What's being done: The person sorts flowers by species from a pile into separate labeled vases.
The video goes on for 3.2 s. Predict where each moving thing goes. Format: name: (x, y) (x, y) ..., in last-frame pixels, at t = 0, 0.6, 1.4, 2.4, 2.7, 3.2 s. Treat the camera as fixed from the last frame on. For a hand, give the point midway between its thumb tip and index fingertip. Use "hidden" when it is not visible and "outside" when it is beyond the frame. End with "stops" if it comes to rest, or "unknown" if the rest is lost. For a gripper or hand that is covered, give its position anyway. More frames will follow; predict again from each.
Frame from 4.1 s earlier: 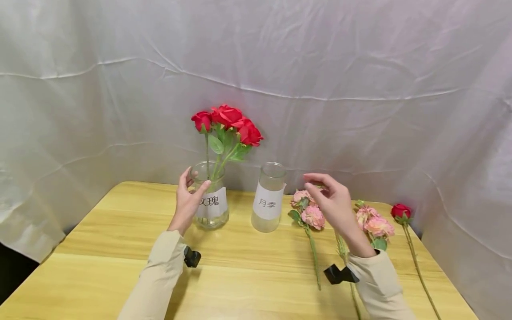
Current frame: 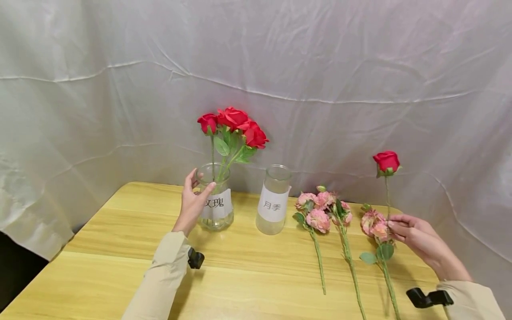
red rose with bare stem: (388, 201) (381, 194) (373, 171) (335, 141) (321, 137) hidden
right hand: (387, 223) (374, 212) (360, 180) (325, 145) (311, 139) unknown

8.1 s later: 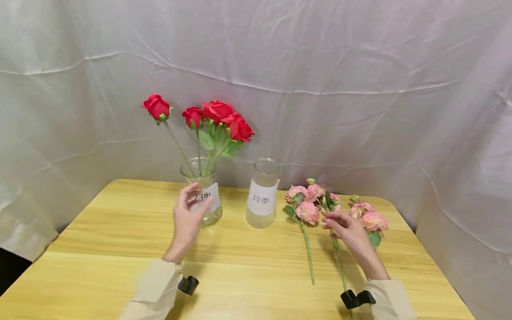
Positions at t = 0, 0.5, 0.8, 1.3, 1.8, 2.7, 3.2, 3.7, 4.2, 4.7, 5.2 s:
pink China rose sprig: (302, 222) (302, 222) (302, 222) (302, 222) (302, 222) (304, 222) (305, 213) (323, 198) (333, 177) (335, 162) (336, 139)
left hand: (210, 191) (256, 202) (257, 200) stops
right hand: (327, 215) (323, 221) (316, 228) (309, 233) (307, 235) (313, 239) (312, 232) (321, 217) (321, 194) (325, 176) (321, 152)

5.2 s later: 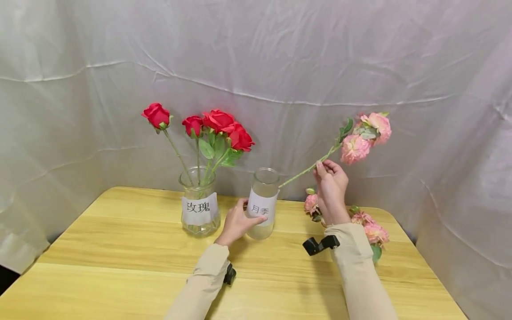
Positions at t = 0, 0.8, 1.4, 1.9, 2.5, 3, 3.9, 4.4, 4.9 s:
pink China rose sprig: (337, 149) (314, 139) (298, 142) (293, 147) (295, 150) (292, 153) (277, 154) (272, 165) (272, 165)
right hand: (321, 161) (298, 157) (285, 161) (282, 165) (282, 169) (281, 171) (274, 170) (280, 174) (298, 183)

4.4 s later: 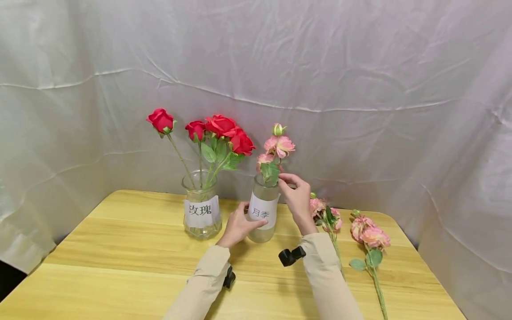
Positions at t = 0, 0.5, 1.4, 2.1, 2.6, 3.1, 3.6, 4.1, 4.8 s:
pink China rose sprig: (333, 235) (333, 235) (333, 235) (333, 235) (333, 235) (327, 237) (320, 234) (324, 216) (353, 204)
right hand: (280, 177) (298, 186) (338, 218) (343, 242) (338, 257) (339, 260) (335, 259) (329, 243) (341, 216)

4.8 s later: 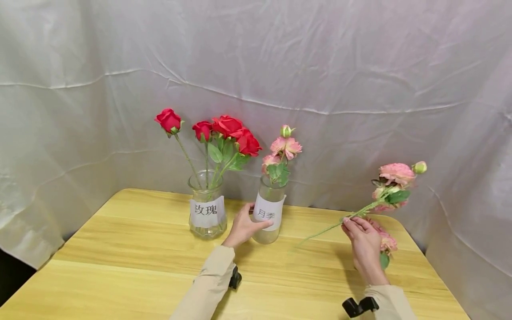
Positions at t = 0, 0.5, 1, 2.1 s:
pink China rose sprig: (370, 206) (378, 191) (383, 165) (366, 142)
right hand: (348, 218) (354, 199) (355, 171) (326, 157)

